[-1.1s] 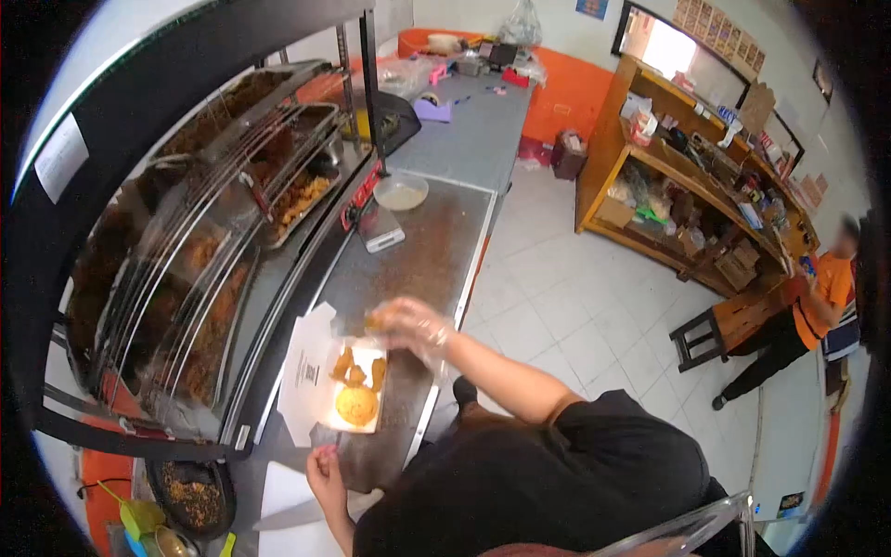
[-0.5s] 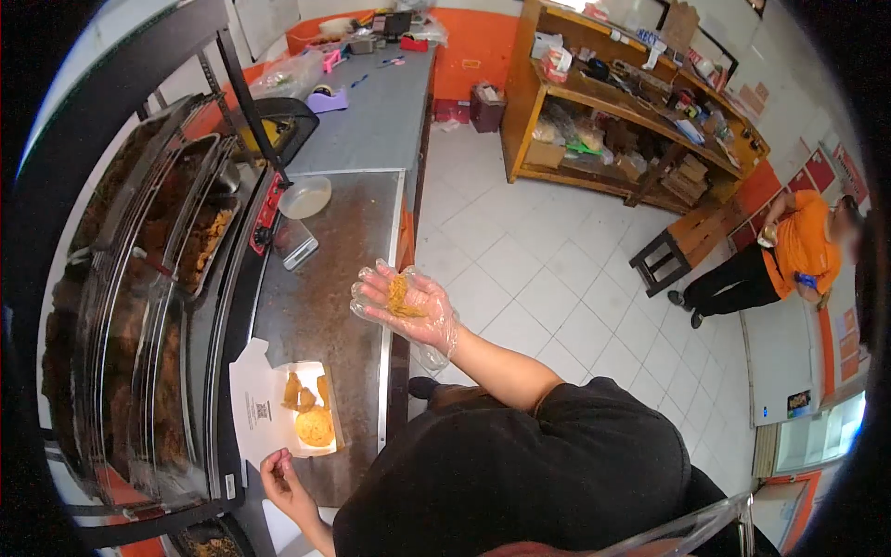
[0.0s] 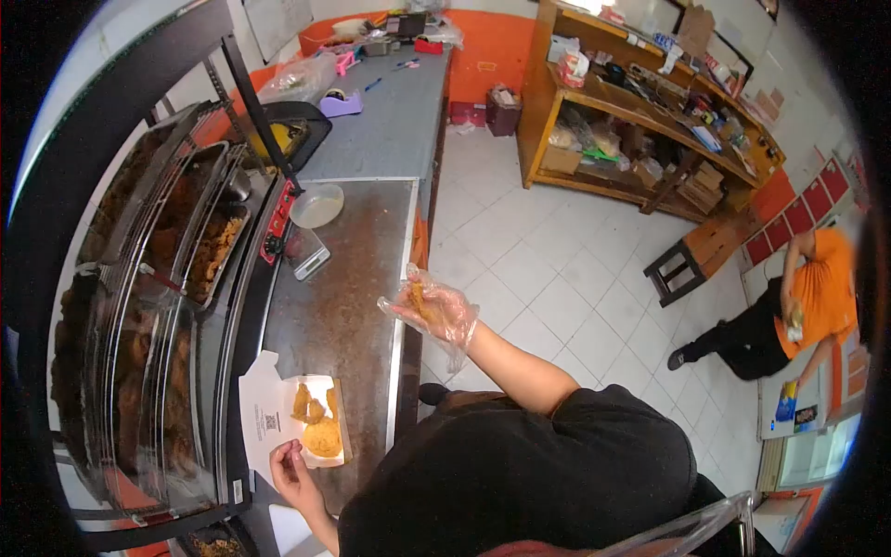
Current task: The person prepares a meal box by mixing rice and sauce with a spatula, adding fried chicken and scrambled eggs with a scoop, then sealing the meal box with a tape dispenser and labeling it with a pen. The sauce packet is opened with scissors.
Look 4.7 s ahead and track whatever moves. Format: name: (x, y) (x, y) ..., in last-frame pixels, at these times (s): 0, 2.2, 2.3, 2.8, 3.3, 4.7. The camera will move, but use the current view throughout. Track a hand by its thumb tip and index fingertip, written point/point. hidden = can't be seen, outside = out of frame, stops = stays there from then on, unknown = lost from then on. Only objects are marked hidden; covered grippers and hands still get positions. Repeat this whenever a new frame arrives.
golden fried chicken piece: hidden (165, 155) (190, 233) (301, 395) (311, 393) (301, 394)
left hand: (294, 453)/(289, 445) (265, 486)/(266, 486) (270, 494)/(271, 494) (313, 534)/(310, 532) (320, 546)/(316, 543) (312, 493)/(308, 494)
right hand: (424, 291)/(411, 276) (175, 140)/(171, 139) (190, 211)/(184, 211) (293, 395)/(291, 393) (298, 387)/(299, 381) (165, 268)/(162, 259)

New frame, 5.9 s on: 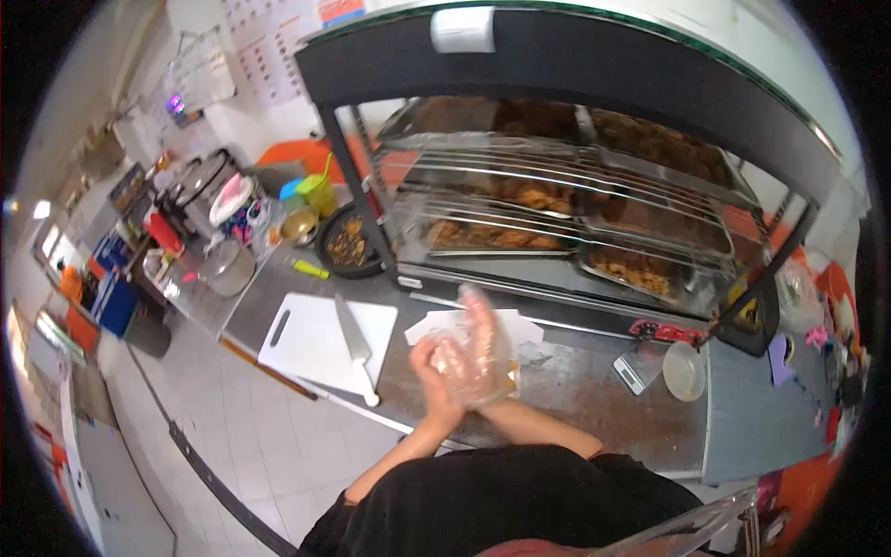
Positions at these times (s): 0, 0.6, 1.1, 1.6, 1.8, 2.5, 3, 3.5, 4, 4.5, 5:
green square lid: (312, 184) (312, 184) (312, 184) (324, 203) (348, 248) stops
green seasoning container: (320, 198) (320, 198) (320, 198) (320, 198) (320, 198) (315, 181) (339, 294) (366, 353) (395, 367) (397, 346) (397, 345)
green-handled spatula: (327, 166) (327, 166) (327, 166) (327, 166) (327, 166) (322, 169) (310, 275) (377, 347) (424, 384) (521, 395) (522, 399)
left hand: (465, 366)/(431, 343) (285, 310)/(278, 309) (305, 216)/(299, 206) (310, 208)/(308, 202) (320, 209)/(308, 190) (317, 185)/(288, 177) (329, 304)/(300, 271) (359, 368)/(319, 328) (388, 386)/(359, 341) (394, 364)/(359, 324) (312, 409)/(315, 400)
right hand: (447, 344)/(477, 302) (301, 363)/(296, 347) (331, 328)/(337, 318) (337, 307)/(342, 301) (332, 299)/(338, 294) (334, 297)/(341, 288) (307, 275)/(313, 267) (386, 349)/(386, 343) (454, 398)/(447, 387) (529, 404)/(533, 395) (528, 404)/(532, 397)

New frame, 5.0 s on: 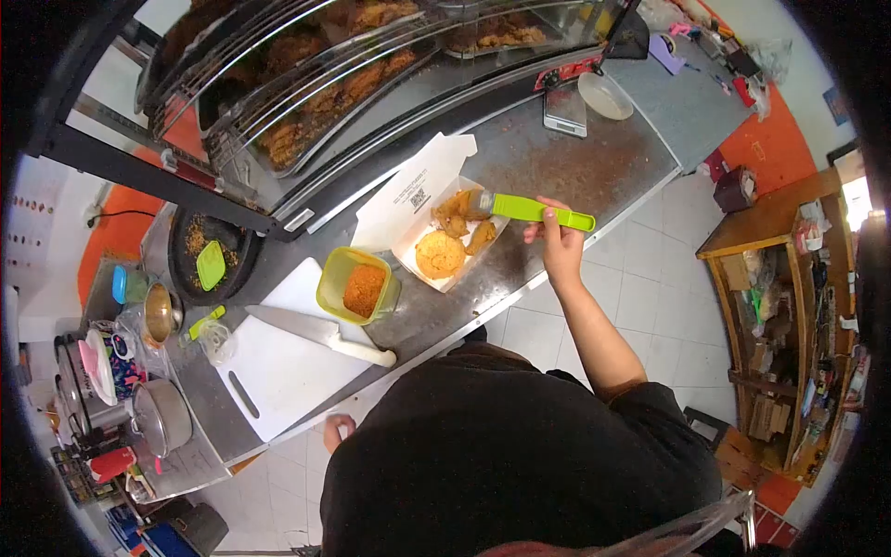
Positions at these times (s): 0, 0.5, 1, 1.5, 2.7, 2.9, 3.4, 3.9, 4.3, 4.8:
green-handled spatula: (530, 210) (520, 205) (532, 221) (533, 242) (510, 217) (432, 276) (347, 300) (375, 264) (529, 210) (534, 212)
left hand: (354, 422)/(346, 413) (371, 447)/(369, 438) (375, 444)/(371, 428) (378, 434)/(372, 412) (364, 456)/(369, 437) (349, 435)/(354, 419) (366, 417)/(360, 404) (364, 412)/(360, 398) (369, 402)/(368, 389) (393, 389)/(393, 376)
right hand: (547, 209)/(537, 200) (530, 205)/(524, 197) (546, 221)/(541, 211) (543, 246)/(537, 234) (517, 233)/(513, 216) (441, 278)/(433, 259) (346, 302)/(344, 291) (394, 241)/(383, 245) (551, 204)/(536, 197) (544, 213)/(540, 200)

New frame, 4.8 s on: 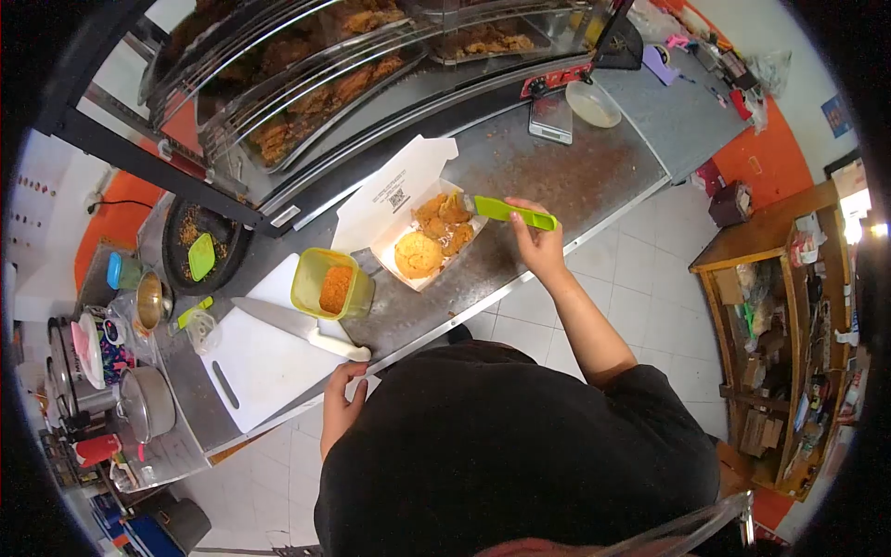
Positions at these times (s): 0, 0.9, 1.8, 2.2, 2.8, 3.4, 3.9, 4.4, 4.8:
white paper meal box: (420, 226) (420, 226) (420, 226) (420, 226) (420, 226) (420, 226) (420, 226) (489, 232) (664, 223)
green seasoning container: (331, 285) (331, 285) (274, 311) (224, 365) (155, 368) hidden hidden hidden hidden
green-handled spatula: (505, 212) (468, 221) (326, 269) (205, 334) (144, 347) hidden hidden hidden hidden
white paper receipt: hidden hidden hidden hidden hidden hidden (412, 35) (535, 208) (678, 232)
left hand: (363, 382)/(364, 370) (325, 345)/(313, 333) (297, 335)/(228, 326) (243, 378)/(194, 383) (165, 362)/(147, 390) (222, 328)/(185, 321) (294, 338)/(262, 332) (507, 323)/(501, 301) (577, 289)/(580, 282)
right hand: (517, 213)/(513, 201) (476, 225)/(473, 210) (368, 250)/(349, 246) (208, 319)/(206, 315) (343, 358)/(341, 352) (219, 76)/outside (425, 74)/(431, 69) (521, 216)/(518, 225) (683, 235)/(673, 243)

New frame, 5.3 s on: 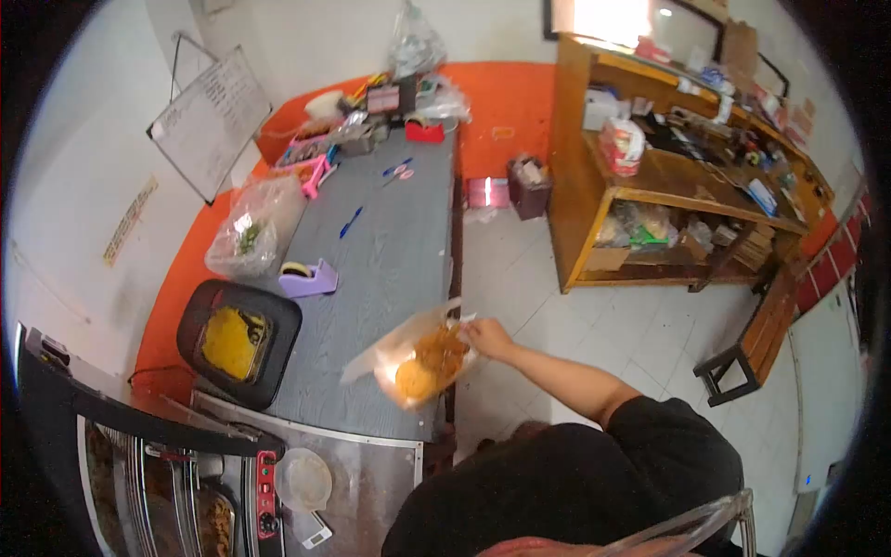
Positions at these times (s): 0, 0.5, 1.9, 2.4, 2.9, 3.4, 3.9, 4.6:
white paper meal box: (422, 361) (355, 251) stops
white paper receipt: (466, 323) (367, 215) (273, 248) (287, 252) (257, 408) (248, 415) (282, 424) (292, 409)
packet of green vegetables: hidden hidden (247, 246) (323, 248) (360, 270) stops
black mesh food cover: (238, 343) (238, 343) (238, 343) (238, 343) (231, 324) (232, 339) (198, 390) (202, 387)
black plastic scoop: hidden (251, 326) (251, 326) (251, 326) (251, 326) (251, 326) (251, 326) (271, 320)
left hand: (412, 490)/(414, 473) (411, 389)/(407, 380) (291, 242)/(262, 241) (306, 247)/(275, 245) (259, 376)/(255, 402) (250, 398)/(252, 406) (283, 388)/(274, 419) (289, 372)/(287, 407)
right hand: (460, 327)/(467, 334) (365, 219)/(366, 224) (251, 238)/(252, 236) (329, 221)/(315, 220) (240, 270)/(249, 283) (238, 286)/(244, 305) (199, 324)/(210, 336) (265, 311)/(264, 312)

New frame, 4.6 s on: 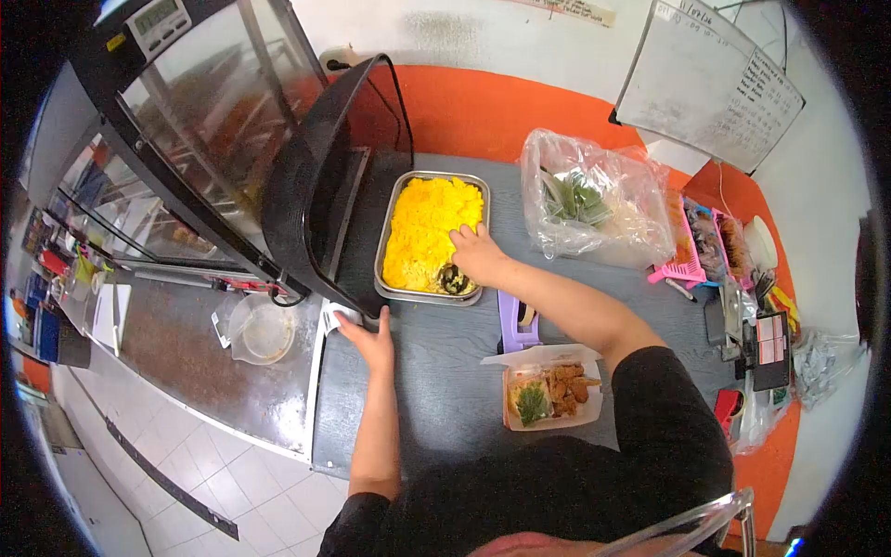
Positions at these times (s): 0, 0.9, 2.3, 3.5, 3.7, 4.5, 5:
white paper receipt: (338, 319) (423, 299) (389, 352) (398, 448) (411, 444) (627, 409) (623, 409)
black plastic scoop: (454, 274) (458, 279) (508, 269) (462, 243) (462, 279) stops
portion of scrambled eggs: hidden (457, 284) (498, 257) (549, 392) (554, 408) stops
orange sauce packet: hidden hidden hidden hidden hidden (698, 270) (667, 251)
left hand: (385, 311)/(339, 312) (463, 322)/(436, 296) (435, 376)/(405, 354) (412, 465)/(395, 449) (420, 459)/(407, 443) (624, 435)/(631, 412) (625, 436)/(626, 413)
right hand: (465, 264)/(464, 261) (469, 287)/(473, 281) (530, 279)/(533, 298) (498, 267)/(482, 272) (571, 311)/(557, 297) (642, 349)/(644, 337) (671, 245)/(665, 235)

